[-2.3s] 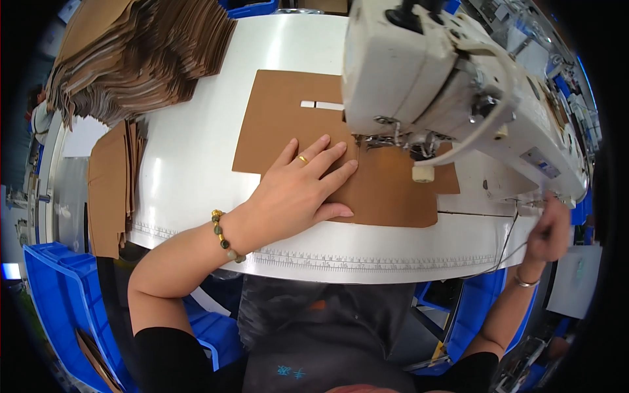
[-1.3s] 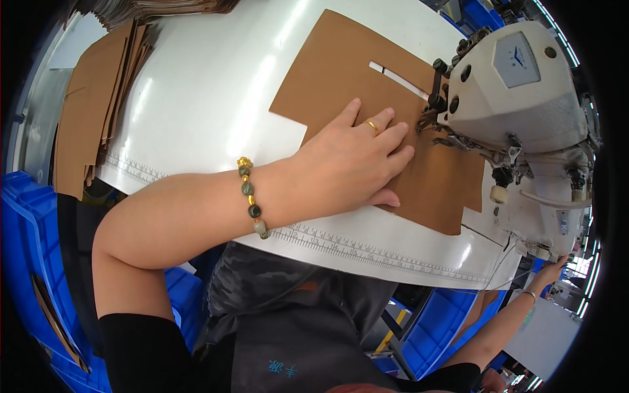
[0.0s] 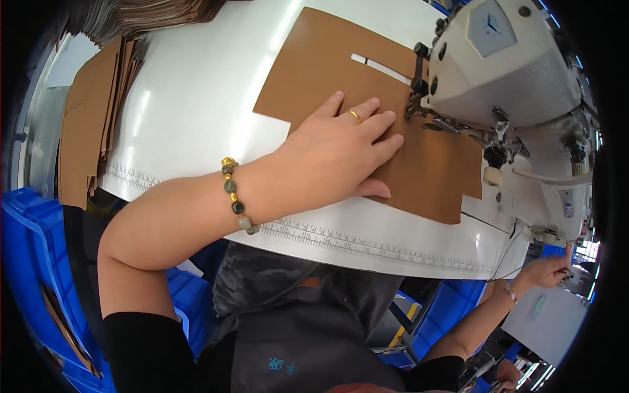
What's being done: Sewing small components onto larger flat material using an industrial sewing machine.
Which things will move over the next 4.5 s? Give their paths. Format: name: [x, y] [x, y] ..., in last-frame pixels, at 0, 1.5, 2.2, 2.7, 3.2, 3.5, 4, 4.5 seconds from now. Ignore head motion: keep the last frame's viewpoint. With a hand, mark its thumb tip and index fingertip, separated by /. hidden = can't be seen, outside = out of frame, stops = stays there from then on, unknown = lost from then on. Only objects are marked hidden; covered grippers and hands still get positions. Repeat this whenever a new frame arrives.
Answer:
brown slotted fabric panel: [383, 113] [391, 129] [391, 129] [395, 125] stops
red-handled thread snips: [565, 272] [416, 164] [415, 148] [419, 147] [420, 148] [418, 177] [404, 180] [402, 177]
left hand: [378, 190]/[396, 138] [363, 190]/[386, 136] [363, 189]/[387, 135] [369, 185]/[383, 131] [369, 185]/[384, 132] [369, 186]/[389, 132] [370, 184]/[389, 129] [371, 180]/[389, 127]
right hand: [563, 251]/[561, 241] [408, 157]/[419, 142] [427, 154]/[426, 153] [432, 151]/[429, 149] [432, 152]/[430, 151] [430, 163]/[425, 149] [419, 173]/[404, 145] [420, 172]/[404, 145]

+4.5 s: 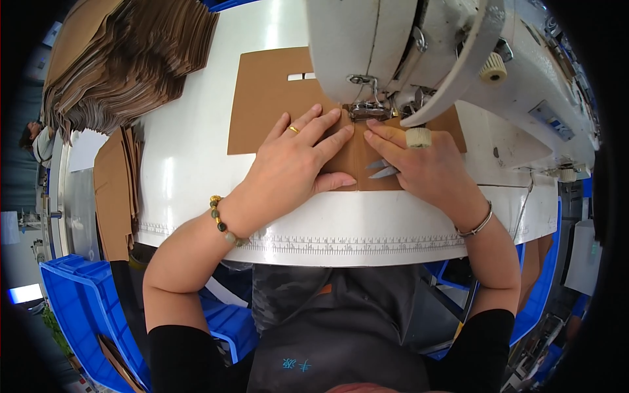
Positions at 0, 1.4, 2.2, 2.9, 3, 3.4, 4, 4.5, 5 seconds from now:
brown slotted fabric panel: [354, 122] [349, 127] [277, 201] [278, 209] [279, 211] [275, 208] [273, 206] [277, 203] [269, 199]
red-handled thread snips: [384, 169] [386, 155] [385, 165] [314, 195] [317, 192] [307, 197] [282, 211] [310, 164] [307, 162]
left hand: [347, 182]/[347, 129] [342, 177]/[339, 126] [263, 273]/[253, 231] [264, 200]/[258, 192] [268, 200]/[262, 192] [258, 202]/[254, 195] [256, 205]/[252, 191] [198, 256]/[190, 254] [196, 252]/[192, 246]
right hand: [402, 158]/[374, 138] [390, 157]/[365, 135] [387, 177]/[387, 158] [316, 208]/[322, 186] [320, 206]/[326, 183] [311, 209]/[318, 189] [292, 217]/[295, 206] [309, 172]/[320, 162] [310, 169]/[319, 157]

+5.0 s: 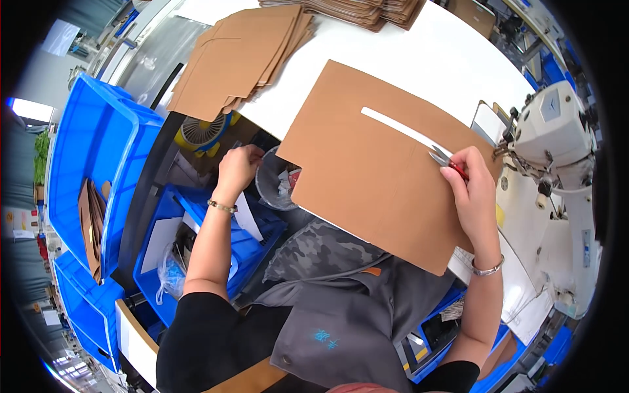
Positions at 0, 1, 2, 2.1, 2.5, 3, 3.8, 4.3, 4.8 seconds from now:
brown slotted fabric panel: [383, 165] [212, 46] [237, 56] stops
brown slotted fabric panel: outside outside outside outside outside [386, 9] [465, 162] [479, 165] [476, 162]
red-handled thread snips: [447, 162] [450, 156] [432, 149] [430, 150] [424, 161] [424, 222] [501, 242] [490, 223] [475, 194]
left hand: [259, 163]/[259, 156] [136, 49]/[142, 48] outside outside outside [393, 106]/[397, 106] [425, 208]/[454, 176] [443, 203]/[466, 179] [464, 162]/[474, 157]
right hand: [447, 168]/[457, 166] [448, 162]/[457, 159] [428, 152]/[443, 146] [426, 154]/[440, 146] [422, 161]/[435, 151] [436, 197]/[442, 185] [507, 244]/[512, 226] [500, 211]/[503, 205] [482, 187]/[483, 180]

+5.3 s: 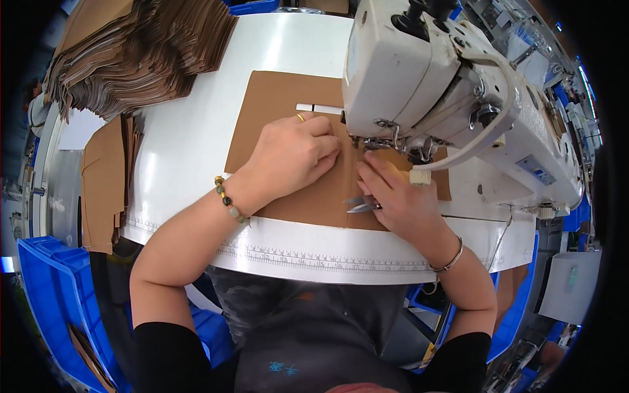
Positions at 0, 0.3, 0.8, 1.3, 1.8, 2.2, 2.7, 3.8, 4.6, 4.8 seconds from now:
brown slotted fabric panel: [346, 155] [345, 155] [347, 154] [331, 146] [326, 146] [324, 147] [322, 148] [348, 152] stops
red-handled thread snips: [364, 204] [362, 204] [367, 203] hidden hidden hidden hidden [374, 193] [368, 196] [368, 194]
left hand: [332, 153]/[332, 150] [313, 148]/[321, 137] [339, 208]/[345, 151] [347, 204]/[352, 151] [350, 205]/[349, 151] unknown

